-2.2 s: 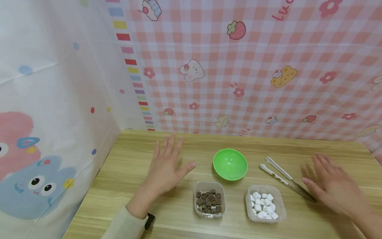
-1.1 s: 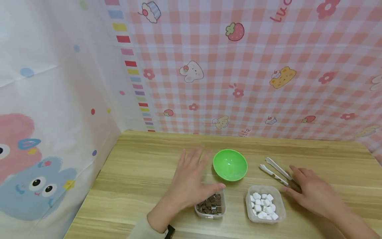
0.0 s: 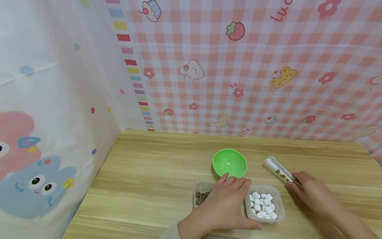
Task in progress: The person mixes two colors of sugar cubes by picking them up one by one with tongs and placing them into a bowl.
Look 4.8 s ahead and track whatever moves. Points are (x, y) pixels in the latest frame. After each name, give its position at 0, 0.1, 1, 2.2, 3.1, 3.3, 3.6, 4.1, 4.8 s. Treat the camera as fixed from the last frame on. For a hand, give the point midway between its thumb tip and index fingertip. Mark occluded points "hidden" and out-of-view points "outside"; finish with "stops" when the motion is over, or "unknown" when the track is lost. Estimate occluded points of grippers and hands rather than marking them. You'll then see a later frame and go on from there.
white paw-shaped tongs: (288, 176) (289, 173) (304, 159) (299, 186) (280, 205) (276, 204) (274, 203) (276, 201) (283, 175)
right hand: (283, 179) (286, 177) (298, 162) (292, 185) (277, 207) (277, 208) (275, 207) (278, 204) (283, 176)

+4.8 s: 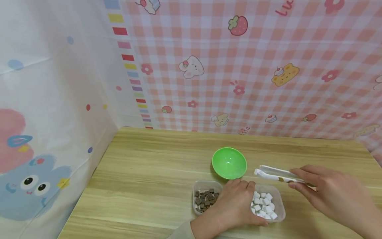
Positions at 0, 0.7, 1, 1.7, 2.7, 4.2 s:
white paw-shaped tongs: (285, 176) (258, 164) (266, 161) (287, 184) (277, 199) (281, 187)
white sugar cube: (257, 172) (237, 162) (222, 166) stops
right hand: (285, 177) (256, 164) (263, 161) (284, 184) (285, 192) (277, 184)

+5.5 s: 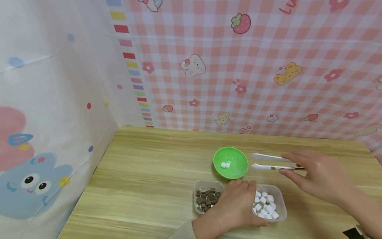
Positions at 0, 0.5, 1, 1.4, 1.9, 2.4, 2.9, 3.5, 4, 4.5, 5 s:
white paw-shaped tongs: (278, 163) (291, 183) (285, 198) (281, 200) (284, 197) (284, 180) (263, 166) (280, 169) (289, 191) (278, 197) (273, 197)
white sugar cube: hidden hidden hidden hidden (268, 202) (260, 181) (240, 165) (228, 171) stops
right hand: (276, 163) (290, 182) (287, 198) (284, 200) (284, 196) (286, 180) (263, 165) (277, 169) (289, 189) (283, 199) (276, 203)

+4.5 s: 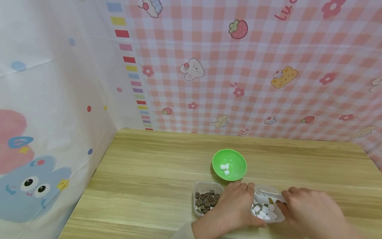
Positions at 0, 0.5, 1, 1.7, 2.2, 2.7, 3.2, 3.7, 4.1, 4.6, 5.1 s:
white paw-shaped tongs: (276, 198) (271, 198) (279, 196) (270, 171) (260, 165) (283, 170) (289, 184) (280, 194) (273, 197) (274, 196) (283, 183)
white sugar cube: hidden hidden (258, 191) (245, 164) (231, 168) stops
right hand: (281, 200) (274, 204) (281, 200) (271, 173) (261, 166) (280, 170) (289, 183) (284, 194) (285, 193) (284, 191) (284, 182)

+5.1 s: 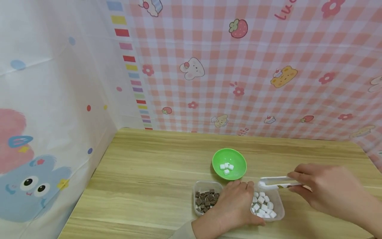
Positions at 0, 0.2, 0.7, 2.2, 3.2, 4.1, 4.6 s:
white paw-shaped tongs: (283, 182) (277, 172) (257, 159) (289, 187) (275, 204) (283, 195) (273, 169)
white sugar cube: (261, 184) (253, 173) (236, 159) (231, 165) stops
white sugar cube: hidden hidden hidden hidden hidden (260, 196) (250, 168)
right hand: (284, 181) (279, 172) (257, 159) (287, 186) (277, 205) (283, 194) (275, 170)

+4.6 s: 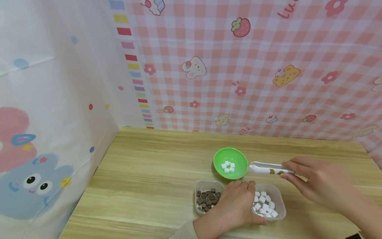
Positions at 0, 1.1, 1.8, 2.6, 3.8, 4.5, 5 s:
white paw-shaped tongs: (275, 169) (279, 170) (286, 193) (270, 199) (271, 201) (281, 180) (261, 163)
white sugar cube: (252, 167) (223, 171) stops
white sugar cube: hidden hidden hidden hidden hidden (259, 188) (238, 164)
right hand: (277, 170) (277, 170) (290, 195) (275, 194) (276, 196) (283, 182) (262, 163)

